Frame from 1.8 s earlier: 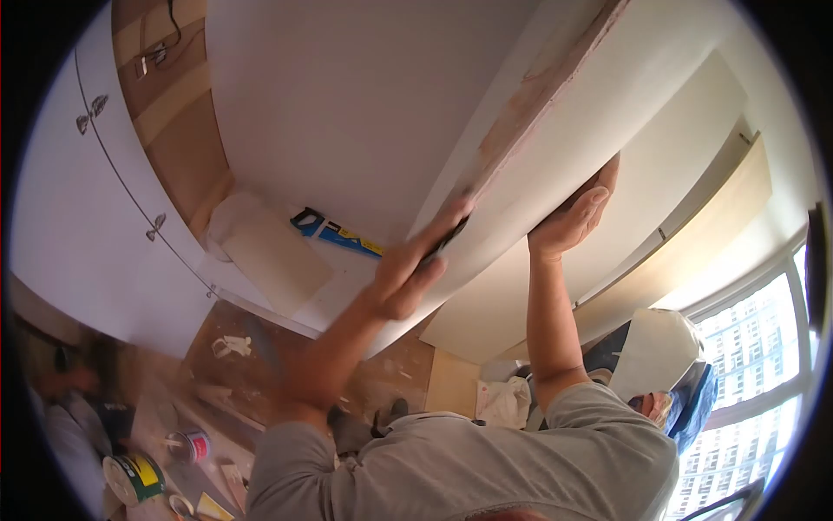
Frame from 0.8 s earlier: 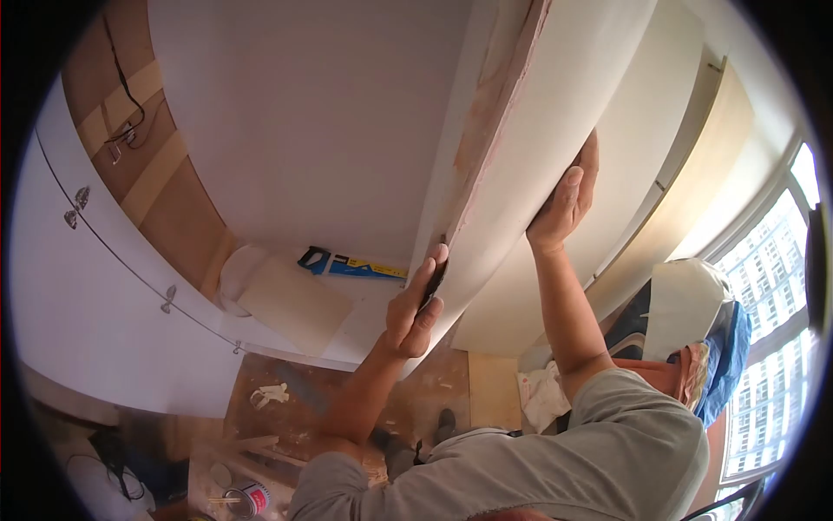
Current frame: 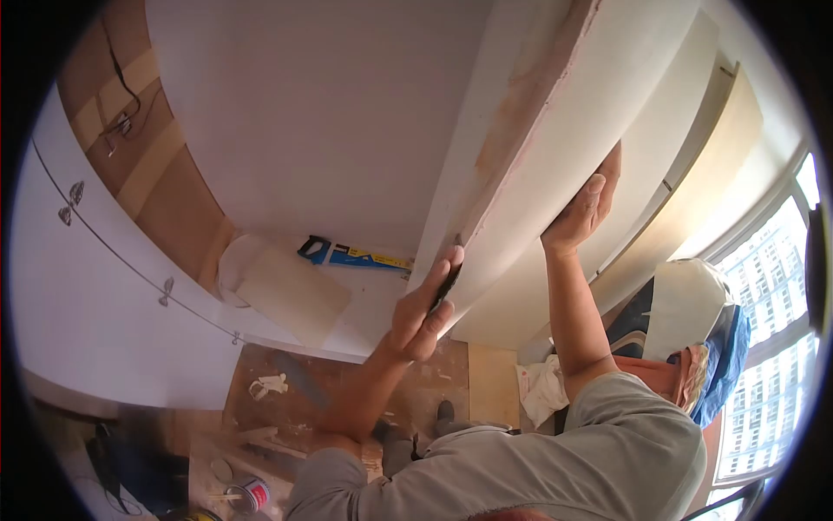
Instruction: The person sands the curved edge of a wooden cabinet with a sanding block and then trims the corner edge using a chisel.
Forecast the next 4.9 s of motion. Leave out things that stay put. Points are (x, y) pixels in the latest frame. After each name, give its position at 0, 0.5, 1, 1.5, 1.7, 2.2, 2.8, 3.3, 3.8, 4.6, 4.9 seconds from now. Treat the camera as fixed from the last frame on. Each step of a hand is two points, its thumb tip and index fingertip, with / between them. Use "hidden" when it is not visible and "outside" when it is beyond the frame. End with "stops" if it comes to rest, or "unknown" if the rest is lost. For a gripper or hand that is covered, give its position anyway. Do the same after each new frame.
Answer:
dark grey sanding block: (448, 280) (609, 41) (447, 287) outside (336, 262) (325, 403) (318, 409) (345, 518) hidden hidden hidden
chisel with yellow and black handle: hidden hidden hidden hidden hidden hidden outside outside (340, 501) (362, 387) (353, 332)
left hand: (446, 301)/(444, 251) (620, 76)/outside (443, 305)/(438, 262) outside (330, 264)/(313, 245) (318, 396)/(312, 391) (313, 412)/(310, 412) (347, 520)/outside outside (357, 408)/(347, 392) (347, 339)/(361, 324)
right hand: (600, 172)/(612, 120) (603, 170)/(614, 115) (598, 180)/(608, 126) (594, 179)/(602, 126) (579, 232)/(580, 183) (532, 240)/(565, 190) (528, 251)/(551, 205) (508, 273)/(550, 205) (509, 242)/(548, 205) (464, 373)/(464, 333) (372, 355)/(376, 324)

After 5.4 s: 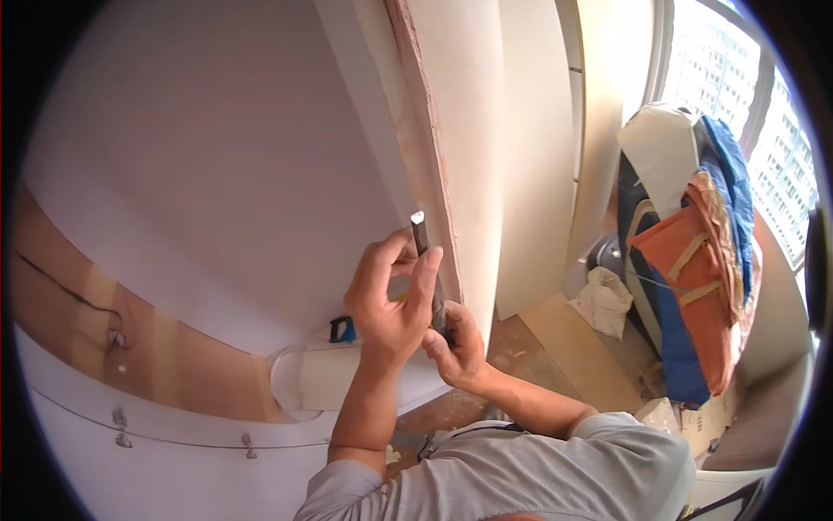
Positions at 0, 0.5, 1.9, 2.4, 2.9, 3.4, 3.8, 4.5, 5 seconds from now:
chisel with yellow and black handle: (436, 300) (424, 295) (441, 290) (439, 286) (445, 290) (445, 280) (442, 276) (432, 275) (440, 290)
left hand: (437, 255)/(411, 231) (431, 223)/(410, 214) (434, 220)/(413, 217) (432, 213)/(409, 211) (432, 223)/(411, 216) (423, 202)/(403, 198) (423, 198)/(402, 195) (420, 194)/(401, 192) (431, 221)/(410, 214)
right hand: (425, 333)/(434, 308) (427, 312)/(426, 296) (441, 310)/(446, 294) (440, 304)/(445, 289) (446, 310)/(453, 294) (445, 301)/(451, 283) (444, 295)/(447, 278) (429, 296)/(432, 284) (439, 308)/(445, 295)

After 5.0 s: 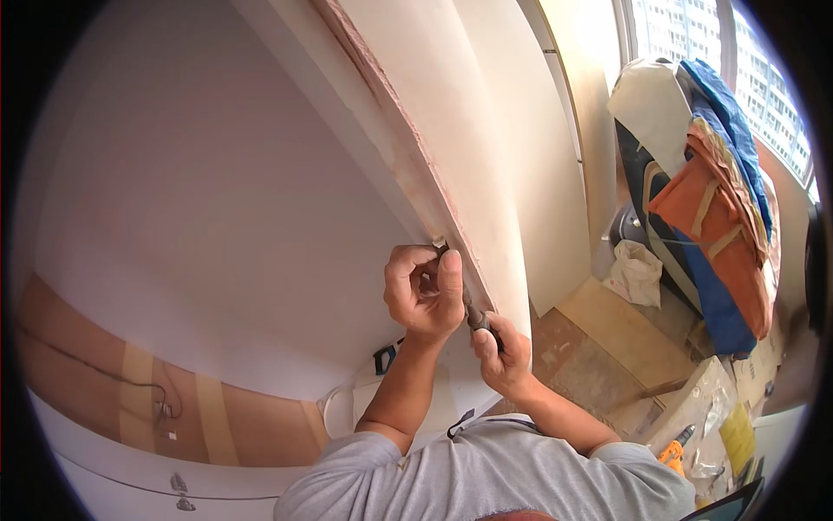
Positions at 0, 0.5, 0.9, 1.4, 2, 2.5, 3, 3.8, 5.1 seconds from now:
chisel with yellow and black handle: (472, 311) (474, 307) (477, 305) (479, 299) (484, 302) (486, 298) (486, 303) (470, 305) (458, 288)
left hand: (448, 250)/(427, 247) (446, 247)/(425, 245) (446, 244)/(420, 242) (441, 230)/(411, 232) (446, 246)/(421, 242) (440, 235)/(408, 227) (447, 249)/(415, 235) (444, 252)/(414, 237) (418, 205)/(387, 192)
right hand: (475, 328)/(479, 314) (479, 324)/(480, 311) (481, 322)/(482, 307) (483, 317)/(484, 301) (489, 321)/(492, 304) (486, 316)/(490, 301) (487, 323)/(493, 305) (468, 326)/(473, 311) (460, 310)/(464, 295)

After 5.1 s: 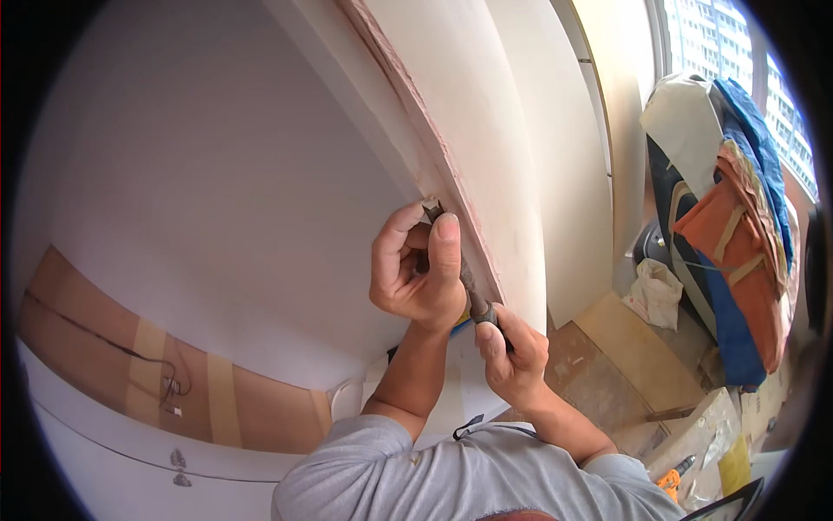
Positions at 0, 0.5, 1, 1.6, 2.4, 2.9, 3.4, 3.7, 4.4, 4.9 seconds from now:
chisel with yellow and black handle: (476, 301) (466, 288) (467, 287) (471, 289) (486, 324) (484, 320) (479, 307) (485, 320) (514, 322) (529, 323)
left hand: (444, 215)/(413, 199) (432, 194)/(403, 177) (436, 189)/(403, 176) (436, 185)/(400, 173) (466, 251)/(440, 241) (475, 258)/(450, 251) (458, 230)/(431, 221) (445, 234)/(421, 221) (398, 114)/(380, 141) (406, 143)/(382, 159)
right hand: (477, 321)/(483, 306) (468, 311)/(473, 295) (467, 310)/(472, 292) (471, 310)/(476, 298) (484, 340)/(490, 328) (484, 332)/(484, 326) (478, 318)/(479, 312) (487, 332)/(491, 326) (514, 346)/(514, 337) (528, 352)/(529, 338)

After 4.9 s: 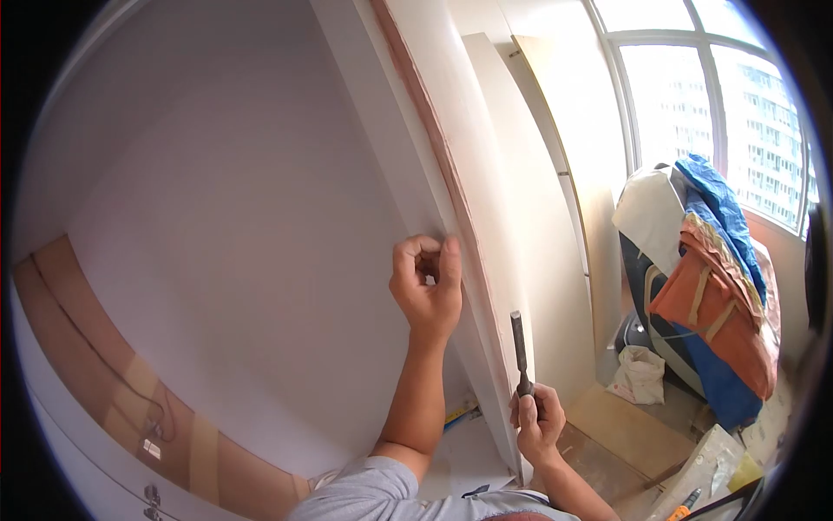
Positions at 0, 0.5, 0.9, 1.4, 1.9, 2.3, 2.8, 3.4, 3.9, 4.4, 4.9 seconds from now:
chisel with yellow and black handle: (523, 375) (523, 376) (529, 367) (515, 362) (474, 318) (474, 323) (465, 301) (461, 293) (452, 268) (444, 243) (438, 217)
left hand: (453, 237)/(435, 246) (454, 256)/(432, 255) (450, 258)/(428, 258) (467, 288)/(445, 280) (473, 267)/(445, 251) (466, 261)/(447, 248) (458, 241)/(441, 235) (453, 230)/(437, 222) (445, 198)/(426, 193) (433, 167)/(415, 164) (425, 137)/(408, 136)
right hand: (525, 395)/(524, 389) (525, 394)/(524, 388) (533, 385)/(528, 376) (530, 382)/(529, 366) (479, 347)/(481, 317) (476, 346)/(479, 319) (465, 335)/(474, 306) (458, 325)/(469, 295) (450, 306)/(461, 272) (443, 284)/(454, 248) unknown

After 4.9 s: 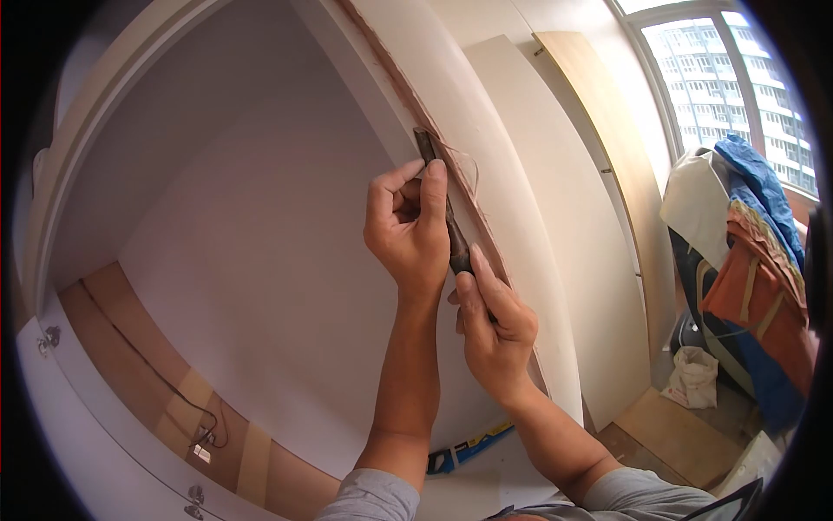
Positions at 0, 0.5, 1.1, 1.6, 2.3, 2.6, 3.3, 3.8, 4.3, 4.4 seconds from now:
chisel with yellow and black handle: (457, 241) (444, 221) (435, 202) (429, 193) (401, 151) (430, 207) (426, 183) (410, 153) (397, 126) (404, 140)
left hand: (435, 164)/(420, 164) (421, 138)/(409, 142) (410, 119)/(399, 125) (403, 109)/(392, 115) (375, 76)/(365, 85) (406, 120)/(396, 122) (394, 92)/(384, 98) (378, 66)/(371, 77) (365, 44)/(359, 55) (369, 52)/(363, 62)

